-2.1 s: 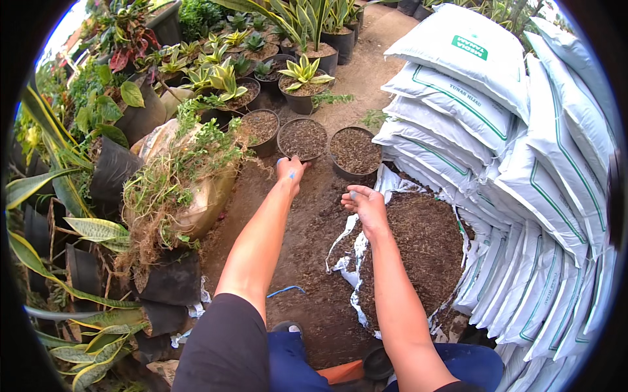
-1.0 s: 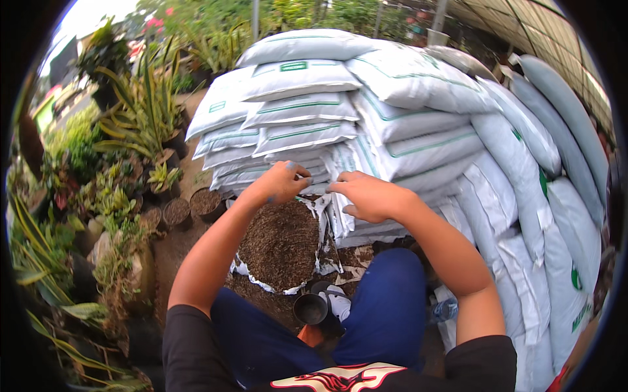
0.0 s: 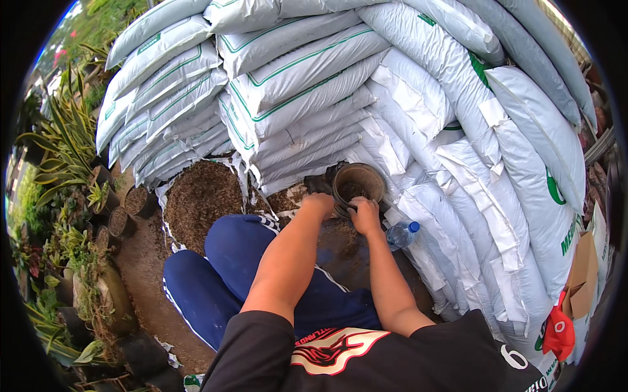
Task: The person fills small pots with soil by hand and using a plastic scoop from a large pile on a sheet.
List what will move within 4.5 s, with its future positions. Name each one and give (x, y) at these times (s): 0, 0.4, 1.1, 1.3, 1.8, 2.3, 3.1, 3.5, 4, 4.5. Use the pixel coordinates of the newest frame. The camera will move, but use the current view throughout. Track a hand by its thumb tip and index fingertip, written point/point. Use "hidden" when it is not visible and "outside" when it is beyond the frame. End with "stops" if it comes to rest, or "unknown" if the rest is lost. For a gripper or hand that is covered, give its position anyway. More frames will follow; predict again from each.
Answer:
brown plastic flower pot: (358, 186) (366, 183) (355, 181) (356, 165) (209, 124) (151, 245) (181, 299) (176, 301) (157, 295) (157, 295)
small black plastic pot: (253, 269) (253, 269) (253, 269) (253, 269) (253, 269) (253, 269) (253, 269) (253, 269) (253, 270) (249, 248)
left hand: (324, 216)/(334, 207) (333, 215)/(344, 204) (322, 172)/(318, 170) (321, 153)/(321, 150) (162, 132)/(165, 115) (127, 255)/(130, 246) (154, 307)/(157, 293) (168, 298)/(170, 290) (186, 256)/(195, 243) (216, 241)/(217, 227)
right hand: (350, 210)/(350, 204) (362, 202)/(360, 200) (353, 214)/(349, 208) (359, 208)/(358, 202) (268, 161)/(260, 147) (166, 227)/(165, 198) (197, 290)/(198, 279) (208, 291)/(207, 284) (265, 256)/(261, 246) (260, 239)/(263, 243)

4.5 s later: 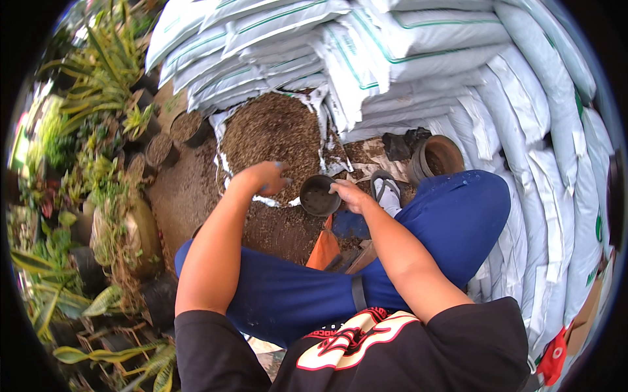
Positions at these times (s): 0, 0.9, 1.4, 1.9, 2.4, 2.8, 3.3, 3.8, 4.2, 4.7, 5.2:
small black plastic pot: (320, 196) (387, 148) (383, 146) (373, 149) (362, 144) (364, 145) (375, 151) (354, 179) (328, 185) (336, 190) (311, 128)
left hand: (288, 182)/(288, 166) (320, 170)/(322, 161) (293, 170)/(294, 157) (250, 176)/(252, 165) (256, 171)/(257, 162) (266, 165)/(267, 154) (284, 160)/(287, 147) (285, 162)/(288, 149) (281, 164)/(284, 151) (290, 162)/(294, 150) (279, 153)/(282, 138)
right hand: (328, 187)/(328, 192) (375, 149)/(394, 154) (366, 152)/(394, 149) (360, 156)/(390, 154) (355, 146)/(382, 151) (360, 151)/(383, 148) (372, 164)/(393, 150) (340, 192)/(372, 180) (316, 193)/(351, 199) (340, 189)/(343, 192) (313, 150)/(336, 118)

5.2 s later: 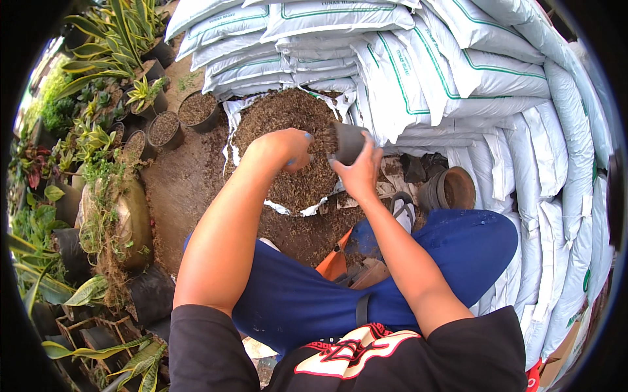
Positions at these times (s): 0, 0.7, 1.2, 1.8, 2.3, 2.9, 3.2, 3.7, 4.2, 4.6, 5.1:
small black plastic pot: (348, 143) (381, 180) (375, 170) (361, 161) (359, 157) (328, 158) (328, 131) (318, 90) (297, 93) (315, 92) (312, 112)
left hand: (305, 161)/(308, 144) (297, 163)/(311, 149) (307, 166)/(314, 148) (307, 168)/(309, 150) (306, 167)/(308, 148) (297, 159)/(295, 144) (286, 160)/(287, 157) (275, 147)/(278, 148) (275, 161)/(279, 157) (270, 160)/(276, 143) (271, 162)/(268, 140)
right hand: (337, 162)/(368, 133) (372, 191)/(403, 179) (363, 181)/(393, 170) (348, 172)/(378, 165) (347, 169)/(379, 154) (312, 165)/(346, 159) (316, 141)/(348, 134) (319, 116)/(336, 70) (322, 113)/(294, 73) (323, 109)/(319, 80) (310, 122)/(325, 104)

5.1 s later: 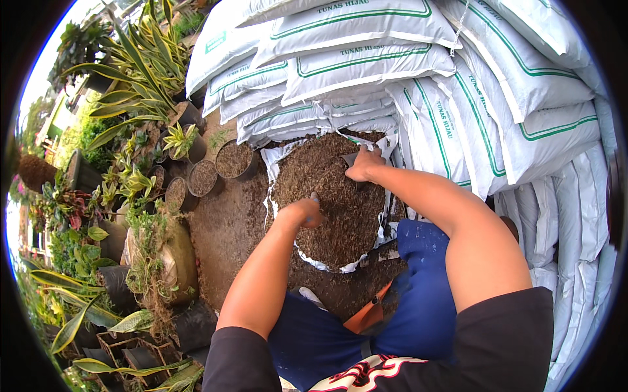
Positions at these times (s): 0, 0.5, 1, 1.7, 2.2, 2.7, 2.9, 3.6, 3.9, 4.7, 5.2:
small black plastic pot: (353, 159) (326, 150) (350, 138) (327, 137) (329, 149) (365, 144) (366, 149) (351, 153) (323, 145) (354, 155) (326, 148)
left hand: (312, 218)/(309, 192) (327, 212)/(321, 190) (290, 235)/(288, 212) (305, 148)/(298, 147) (321, 162)/(314, 157) (307, 194)/(290, 182) (303, 194)/(284, 180) (326, 171)/(314, 162) (298, 167)/(297, 165) (327, 169)/(309, 159) (296, 155)/(304, 156)
right hand: (352, 171)/(366, 148) (333, 173)/(334, 129) (363, 159)/(359, 116) (339, 153)/(327, 123) (338, 168)/(338, 132) (365, 161)/(377, 129) (365, 165)/(380, 133) (349, 173)/(360, 134) (338, 167)/(326, 120) (350, 173)/(362, 143) (332, 169)/(336, 126)

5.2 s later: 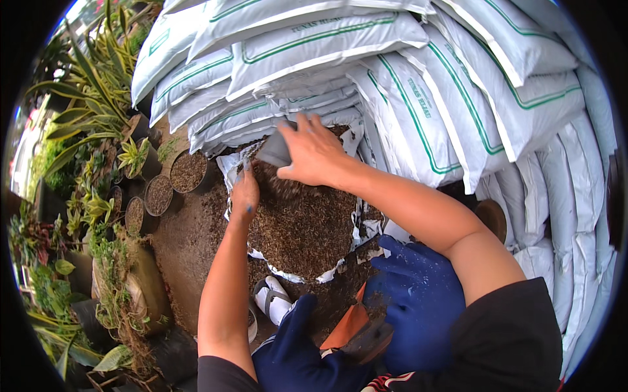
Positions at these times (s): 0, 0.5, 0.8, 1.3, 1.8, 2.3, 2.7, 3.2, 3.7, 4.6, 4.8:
small black plastic pot: (277, 148) (308, 132) (315, 155) (312, 141) (261, 149) (312, 132) (290, 139) (281, 141) (308, 147) (254, 165) (258, 152)
left hand: (246, 161)/(256, 161) (267, 174)/(257, 165) (279, 173)/(266, 160) (294, 164)/(287, 153) (243, 185)/(234, 181) (245, 164)/(236, 165) (265, 160)/(256, 161) (255, 178)/(243, 170) (296, 193)/(277, 165) (253, 187)/(244, 182) (258, 181)/(242, 172)
right hand: (286, 171)/(285, 122) (314, 155)/(315, 117) (311, 174)/(324, 141) (307, 155)/(319, 130) (287, 167)/(256, 132) (312, 139)/(323, 112) (292, 150)/(296, 119) (297, 158)/(278, 124) (308, 164)/(316, 135) (271, 187)/(248, 153) (273, 173)/(256, 136)

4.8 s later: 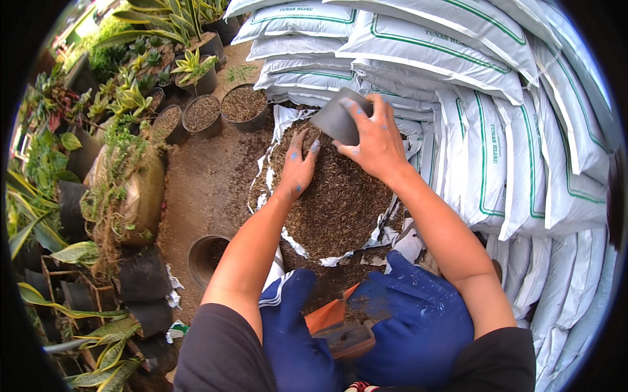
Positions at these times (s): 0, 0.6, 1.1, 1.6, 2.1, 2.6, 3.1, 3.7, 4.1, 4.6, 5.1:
small black plastic pot: (341, 117) (382, 143) (359, 128) (388, 128) (384, 138) (373, 132) (363, 120) (384, 154) (366, 124) (376, 130) (384, 140)
left hand: (319, 143)/(305, 129) (370, 167)/(365, 142) (311, 150)/(300, 134) (314, 137)/(298, 123) (347, 128)/(334, 119) (346, 155)/(333, 133) (319, 147)/(304, 139) (354, 140)/(342, 131) (319, 149)/(307, 142) (351, 161)/(336, 131) (352, 151)/(351, 129)
right hand: (342, 142)/(347, 102) (371, 155)/(388, 133) (357, 151)/(366, 112) (375, 136)/(409, 123) (369, 151)/(394, 130) (362, 149)/(381, 123) (365, 146)/(370, 105) (375, 158)/(392, 141) (367, 148)/(374, 102) (375, 150)/(385, 117) (373, 152)/(392, 134)

